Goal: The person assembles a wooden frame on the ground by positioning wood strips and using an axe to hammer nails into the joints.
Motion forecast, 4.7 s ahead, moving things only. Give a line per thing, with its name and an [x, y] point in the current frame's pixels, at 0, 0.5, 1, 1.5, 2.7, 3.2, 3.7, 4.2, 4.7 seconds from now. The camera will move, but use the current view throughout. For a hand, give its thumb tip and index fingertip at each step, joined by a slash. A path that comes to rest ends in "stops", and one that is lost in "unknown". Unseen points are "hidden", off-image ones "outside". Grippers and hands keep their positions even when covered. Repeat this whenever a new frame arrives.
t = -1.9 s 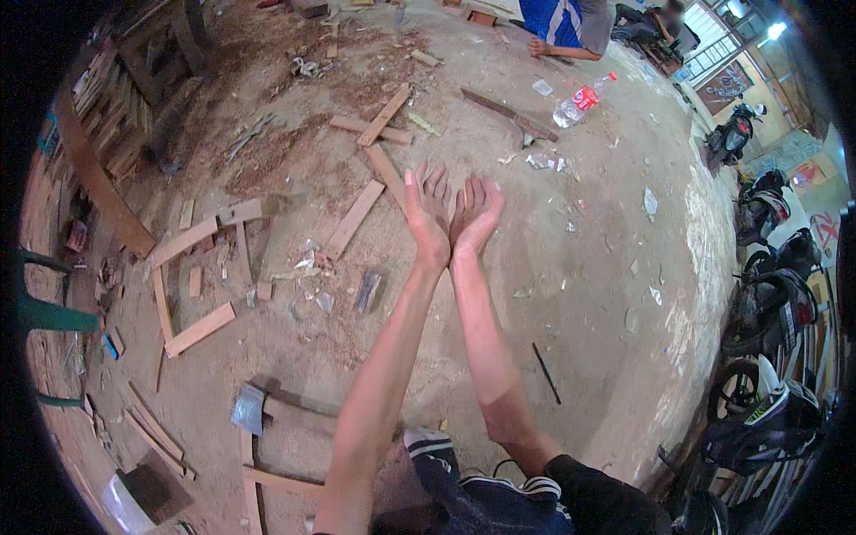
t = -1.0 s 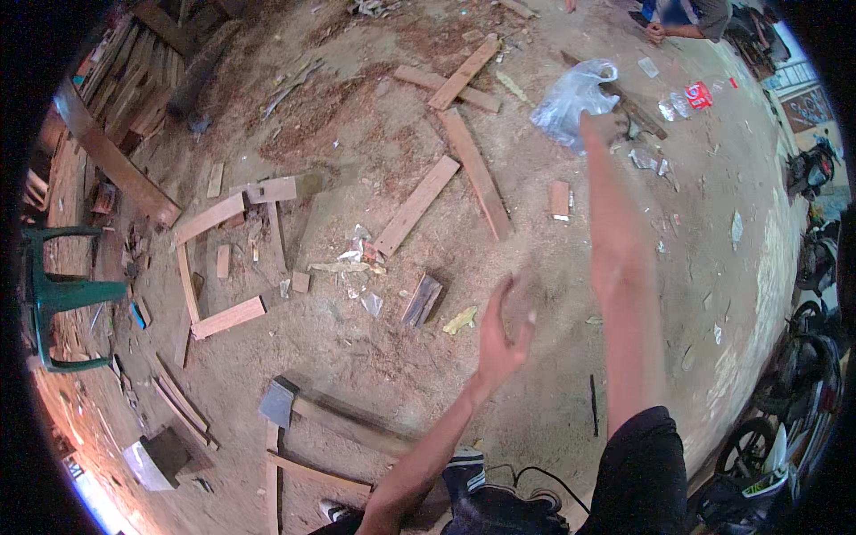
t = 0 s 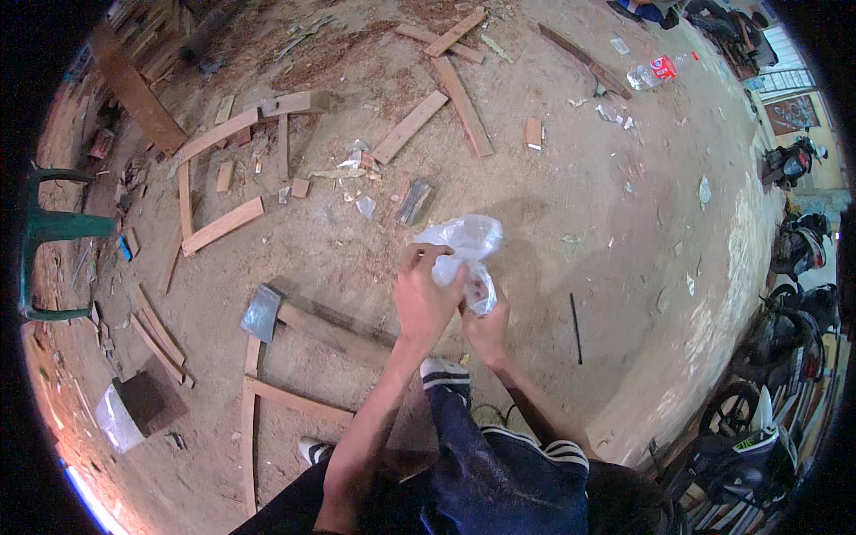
clear plastic bag of nails: [464, 251] [468, 273] [475, 274] [482, 264] [460, 254] [473, 252] [456, 269] stops
bunch of nails: hidden hidden hidden hidden hidden [465, 258] [390, 338] [336, 294] [324, 299]
left hand: [461, 267]/[448, 250] [415, 287]/[416, 269] [454, 306]/[437, 293] [434, 270]/[426, 283] [431, 259]/[420, 258] [437, 255]/[423, 253] [291, 212]/[299, 208] [165, 297]/[173, 279] [176, 289]/[183, 271]
right hand: [465, 293]/[474, 275] [514, 273]/[508, 271] [521, 259]/[514, 265] [511, 274]/[522, 261] [456, 251]/[462, 247] [468, 262]/[470, 259] [393, 339]/[389, 336] [342, 291]/[344, 285] [360, 288]/[352, 270]

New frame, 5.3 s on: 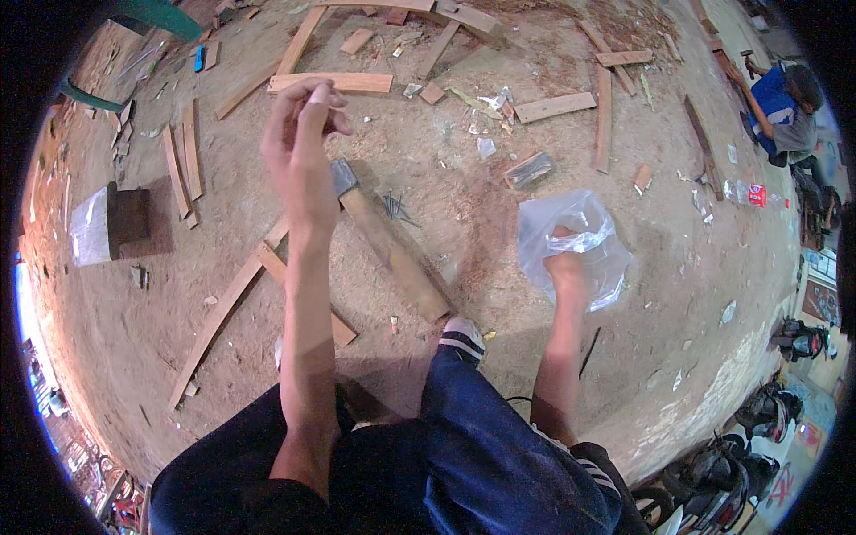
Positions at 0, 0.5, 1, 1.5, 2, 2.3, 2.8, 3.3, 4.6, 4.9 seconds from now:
clear plastic bag of nails: [575, 247] [572, 249] [578, 253] [578, 253] [578, 253] [560, 252] [647, 173] [733, 81] [720, 79] [720, 79]
small bunch of nails: hidden hidden [627, 278] [464, 226] hidden hidden hidden hidden hidden hidden
left hand: [313, 93]/[331, 86] [346, 106]/[357, 101] [333, 110]/[347, 104] [335, 109]/[348, 105] [387, 156]/[400, 130] [496, 241]/[518, 187] [597, 231]/[612, 195] [558, 262]/[574, 210] [233, 235]/[230, 226] [233, 281]/[229, 270]
right hand: [549, 242]/[548, 233] [553, 243]/[555, 241] [643, 283]/[645, 276] [466, 220]/[469, 212] [579, 288]/[590, 277] [535, 305]/[573, 280] [659, 168]/[666, 166] [760, 98]/[757, 97] [440, 235]/[441, 219] [365, 287]/[366, 273]

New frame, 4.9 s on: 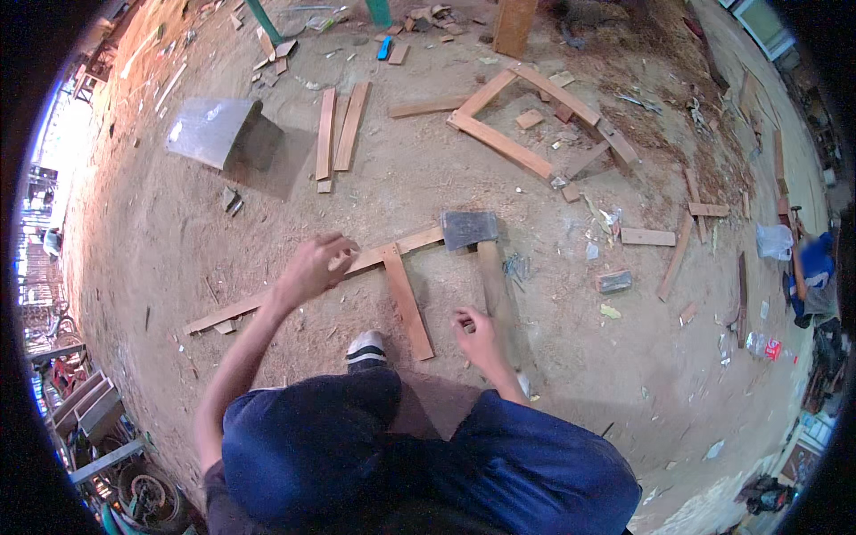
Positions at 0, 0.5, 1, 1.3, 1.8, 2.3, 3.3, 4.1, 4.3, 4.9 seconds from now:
single nail: hidden hidden [535, 282] [490, 302] [456, 338] [378, 267] [383, 257] [393, 252] stops
left hand: [355, 261]/[354, 250] [404, 288]/[388, 248] [399, 318]/[399, 296] [422, 340]/[430, 315] [440, 353]/[449, 338] [376, 274]/[377, 269] [377, 264]/[377, 257] [389, 260]/[387, 254] stops
right hand: [460, 319]/[463, 309] [529, 294]/[533, 285] [536, 283]/[540, 278] [491, 305]/[496, 300] [455, 343]/[459, 315] [512, 321]/[518, 313] [506, 332]/[524, 322] [486, 308]/[515, 287] [487, 305]/[515, 284] [505, 295]/[527, 281]

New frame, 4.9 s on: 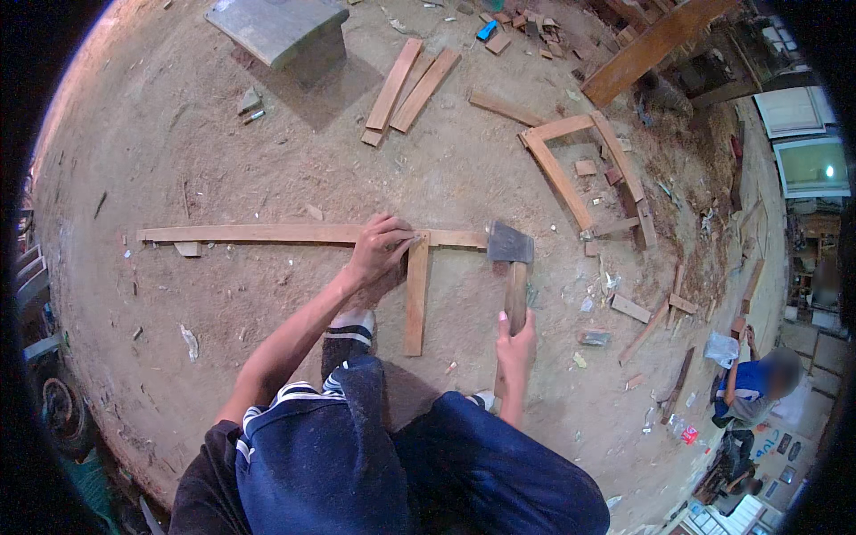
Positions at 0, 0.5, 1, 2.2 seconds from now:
axe with wooden handle: [515, 277] [587, 332] [474, 286] [451, 276]
right hand: [505, 317]/[528, 311] [535, 360]/[546, 335] [467, 312]/[484, 295] [445, 299]/[462, 279]

